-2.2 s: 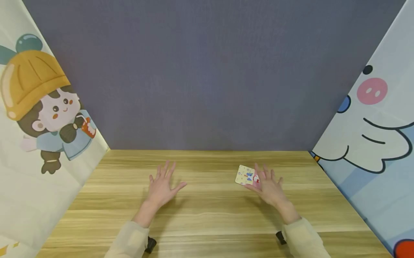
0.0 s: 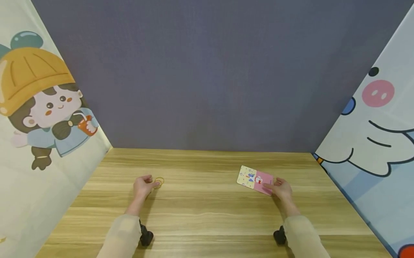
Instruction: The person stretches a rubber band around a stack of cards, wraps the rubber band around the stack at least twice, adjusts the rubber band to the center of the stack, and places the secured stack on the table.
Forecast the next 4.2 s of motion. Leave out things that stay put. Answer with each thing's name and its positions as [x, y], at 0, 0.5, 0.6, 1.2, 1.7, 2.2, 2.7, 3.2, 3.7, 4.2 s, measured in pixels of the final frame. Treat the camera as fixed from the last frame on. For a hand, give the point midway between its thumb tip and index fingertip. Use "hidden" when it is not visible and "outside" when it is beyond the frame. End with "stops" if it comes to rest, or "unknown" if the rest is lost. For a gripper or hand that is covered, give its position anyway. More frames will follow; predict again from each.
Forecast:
pink and yellow stack of cards: [255, 180] [255, 180] [255, 180] [255, 180] [255, 180] [256, 179] [255, 174] [255, 174] [254, 172] [250, 170]
yellow rubber band: [159, 183] [159, 183] [159, 183] [158, 183] [160, 183] [162, 184] [164, 181] [164, 179] [168, 173] [175, 175]
left hand: [155, 181] [155, 184] [155, 184] [156, 185] [157, 187] [158, 186] [162, 179] [165, 174] [167, 168] [172, 169]
right hand: [274, 184] [273, 186] [272, 187] [270, 190] [269, 191] [269, 190] [271, 180] [272, 177] [272, 174] [269, 172]

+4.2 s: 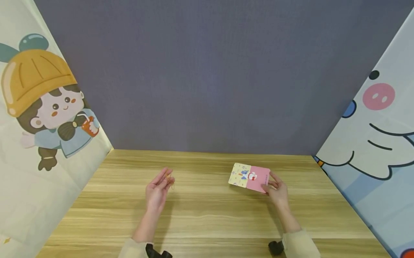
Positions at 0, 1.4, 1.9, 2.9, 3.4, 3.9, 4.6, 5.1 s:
pink and yellow stack of cards: [249, 177] [227, 178] [222, 177] [215, 179] [213, 181] [210, 185] [208, 190] [207, 192]
yellow rubber band: [171, 181] [172, 184] [177, 178] [193, 188] [195, 183] [196, 177] [198, 174] [196, 178]
left hand: [167, 174] [172, 177] [178, 176] [195, 183] [198, 180] [199, 177] [202, 168] [201, 164]
right hand: [269, 180] [249, 183] [243, 180] [236, 182] [233, 184] [230, 187] [229, 191] [228, 192]

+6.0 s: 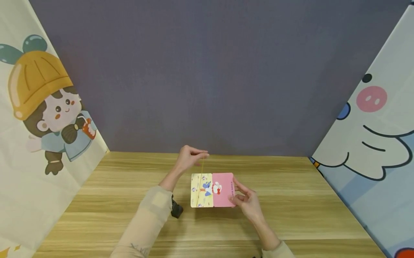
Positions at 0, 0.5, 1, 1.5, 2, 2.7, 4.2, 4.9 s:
yellow rubber band: [201, 178] [201, 179] [200, 182] [200, 184] [200, 185] [199, 186] [199, 184] [205, 183]
left hand: [209, 154] [206, 159] [208, 159] [209, 160] [210, 159] [210, 169] [212, 178] [216, 182]

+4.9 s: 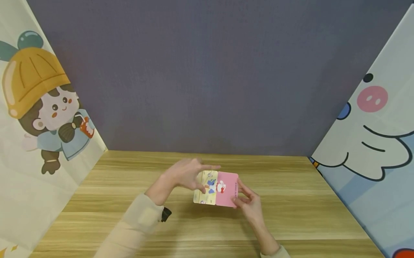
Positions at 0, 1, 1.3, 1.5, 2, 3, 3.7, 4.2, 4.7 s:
left hand: [215, 182] [214, 190] [212, 193] [211, 194] [210, 191] [210, 192] [209, 192] [208, 196] [206, 194]

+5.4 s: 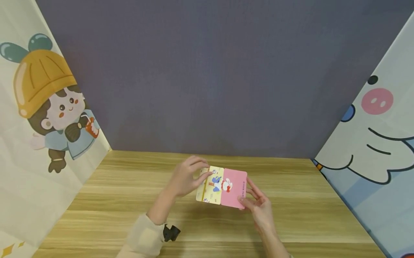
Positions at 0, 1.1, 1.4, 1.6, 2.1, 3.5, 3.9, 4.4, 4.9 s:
pink and yellow stack of cards: [223, 186] [226, 173] [225, 173] [224, 172] [223, 173] [219, 174] stops
yellow rubber band: [205, 186] [210, 170] [209, 169] [209, 169] [209, 170] stops
left hand: [212, 172] [200, 181] [203, 183] [205, 184] [207, 189] [210, 192] stops
right hand: [246, 190] [251, 180] [250, 179] [249, 178] [247, 178] [241, 174] stops

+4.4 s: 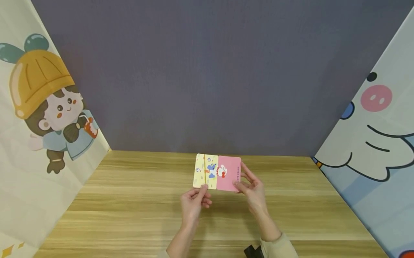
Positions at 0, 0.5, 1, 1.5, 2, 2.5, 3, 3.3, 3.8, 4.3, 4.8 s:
pink and yellow stack of cards: [217, 173] [217, 173] [215, 176] [216, 176] [217, 177] [217, 180] [216, 183] stops
yellow rubber band: [205, 171] [206, 171] [204, 174] [206, 174] [207, 176] [207, 180] [206, 182] stops
left hand: [208, 191] [207, 191] [211, 193] [214, 196] [213, 193] [205, 180] [201, 165] [201, 163] [204, 168] [205, 169] [209, 169]
right hand: [239, 174] [239, 174] [237, 176] [238, 177] [240, 178] [240, 180] [239, 182] stops

